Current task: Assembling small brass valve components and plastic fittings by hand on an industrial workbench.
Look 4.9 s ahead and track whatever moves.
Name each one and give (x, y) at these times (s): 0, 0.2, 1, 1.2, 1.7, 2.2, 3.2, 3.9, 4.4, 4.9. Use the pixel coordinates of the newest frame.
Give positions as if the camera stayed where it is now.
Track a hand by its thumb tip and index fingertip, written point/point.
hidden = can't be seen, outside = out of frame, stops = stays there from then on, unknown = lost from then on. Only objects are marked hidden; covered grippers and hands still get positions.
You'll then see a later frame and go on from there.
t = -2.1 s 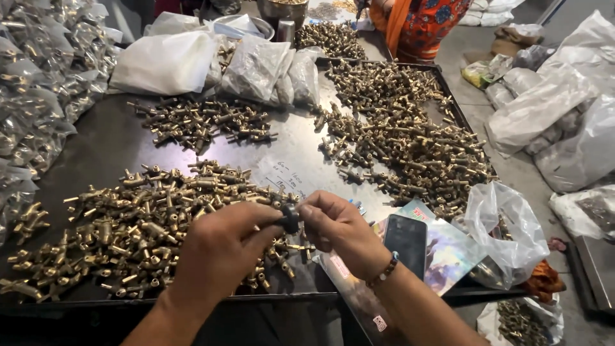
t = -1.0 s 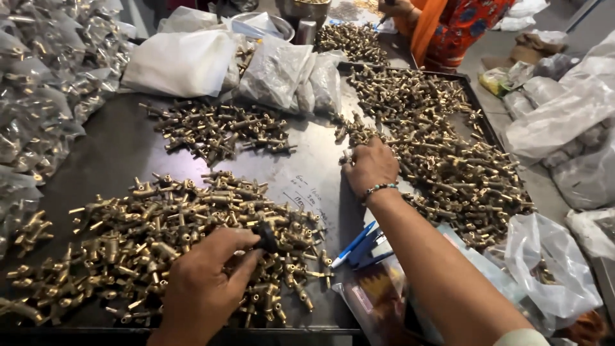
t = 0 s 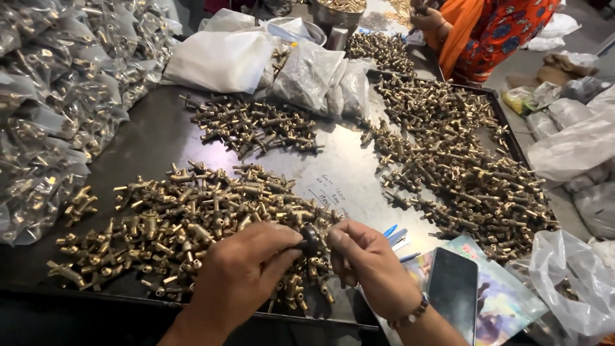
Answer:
black plastic knob: (309, 240) (313, 248) (302, 263) (312, 260) (235, 227) (240, 233) (246, 241) (237, 241) (242, 236) (241, 238)
brass valve: (326, 240) (329, 246) (316, 264) (326, 257) (301, 143) hidden hidden hidden hidden hidden
brass valve: hidden hidden hidden hidden hidden hidden (271, 116) (259, 182) hidden hidden
left hand: (295, 251)/(293, 236) (298, 262)/(296, 246) (289, 267)/(294, 260) (294, 265)/(295, 254) (227, 243)/(219, 230) (234, 247)/(226, 235) (237, 261)/(231, 244) (233, 259)/(223, 243) (235, 253)/(226, 238) (236, 251)/(228, 237)
right hand: (334, 233)/(332, 248) (337, 241)/(328, 249) (321, 273)/(317, 255) (328, 247)/(327, 269) (293, 174)/(302, 152) (264, 139)/(263, 133) (269, 121)/(270, 108) (261, 187)/(263, 187) (360, 191)/(361, 187) (380, 133)/(367, 127)

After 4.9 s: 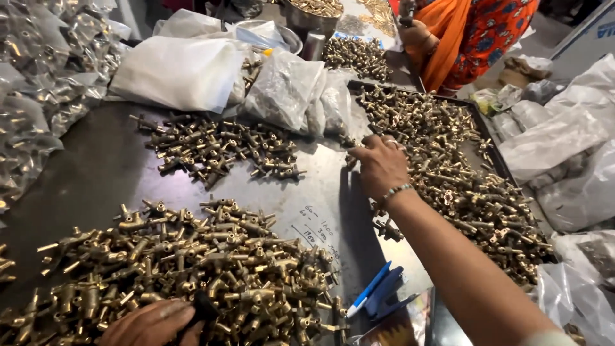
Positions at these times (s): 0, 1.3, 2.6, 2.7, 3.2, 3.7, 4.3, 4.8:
black plastic knob: (205, 306) outside (263, 310) (268, 304) (299, 296) (346, 342) outside (256, 317)
brass valve: (353, 159) (370, 344) hidden hidden hidden hidden hidden hidden
brass valve: hidden hidden hidden (366, 182) (364, 189) (364, 322) outside hidden
left hand: (199, 324)/(186, 309) outside (249, 330)/(238, 311) (253, 326)/(245, 305) (286, 315)/(280, 295) outside/(322, 339) outside (245, 339)/(235, 320)
right hand: (365, 160)/(350, 153) (395, 344)/(376, 342) (346, 225)/(353, 203) (357, 191)/(358, 172) (360, 193)/(363, 190) (376, 331)/(364, 310) (363, 344)/(350, 341) (363, 219)/(373, 196)

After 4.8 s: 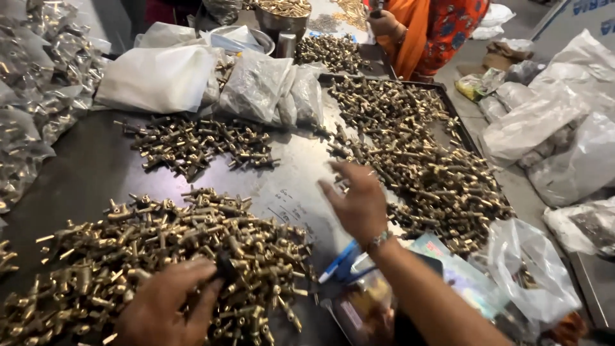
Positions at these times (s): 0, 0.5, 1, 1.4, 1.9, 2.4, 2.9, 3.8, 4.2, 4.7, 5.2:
black plastic knob: (226, 267) (228, 274) (269, 221) (280, 253) (274, 265) (237, 267) (244, 272) (253, 262) (289, 266) (302, 272) (300, 272)
brass valve: hidden (334, 125) (291, 226) (297, 252) (287, 263) hidden hidden hidden hidden hidden hidden
brass valve: (322, 132) (322, 132) (322, 132) (322, 132) (322, 132) (322, 132) (310, 162) (274, 252) (296, 261) (308, 270) (304, 263)
left hand: (218, 286)/(207, 269) (221, 292)/(212, 274) (257, 233)/(253, 216) (266, 268)/(263, 250) (263, 280)/(260, 262) (225, 280)/(218, 263) (231, 288)/(233, 274) (247, 279)/(241, 262) (280, 281)/(277, 262) (287, 285)/(285, 266) (285, 293)/(288, 276)
right hand: (320, 185)/(327, 165) (332, 126)/(343, 125) (300, 238)/(295, 224) (304, 262)/(296, 247) (297, 260)/(292, 260) (292, 213)/(295, 193) (320, 143)/(318, 118) (297, 249)/(287, 244) (320, 256)/(309, 264) (327, 277)/(314, 267) (325, 253)/(315, 273)

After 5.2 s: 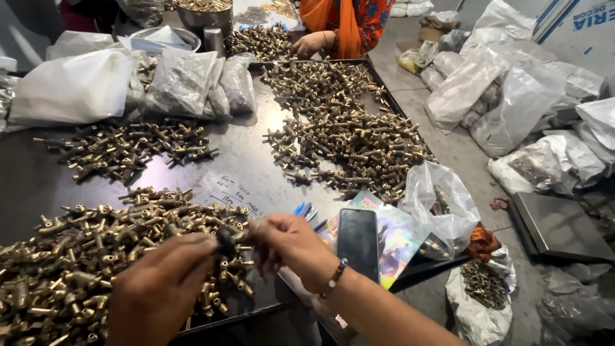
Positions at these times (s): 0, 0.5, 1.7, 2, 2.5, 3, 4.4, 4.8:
black plastic knob: (226, 241) (193, 242) (208, 234) (240, 231) (238, 238) (239, 259) (156, 239) (169, 246)
blue and white pen: (298, 209) (298, 209) (298, 209) (298, 209) (298, 209) (298, 209) (298, 209) (268, 233)
brass valve: (246, 240) (244, 212) hidden hidden hidden hidden hidden hidden
brass valve: hidden hidden (287, 177) (268, 227) (269, 233) (256, 257) hidden hidden
left hand: (213, 262)/(213, 246) (183, 259)/(175, 242) (198, 250)/(191, 233) (225, 244)/(222, 230) (225, 251)/(225, 238) (227, 266)/(232, 252) (142, 253)/(133, 239) (156, 260)/(150, 248)
right hand: (254, 223)/(249, 243) (243, 218)/(247, 221) (277, 188)/(290, 177) (277, 229)/(273, 221) (272, 242)/(273, 225) (261, 261)/(258, 243) (277, 191)/(292, 177) (285, 190)/(292, 182)

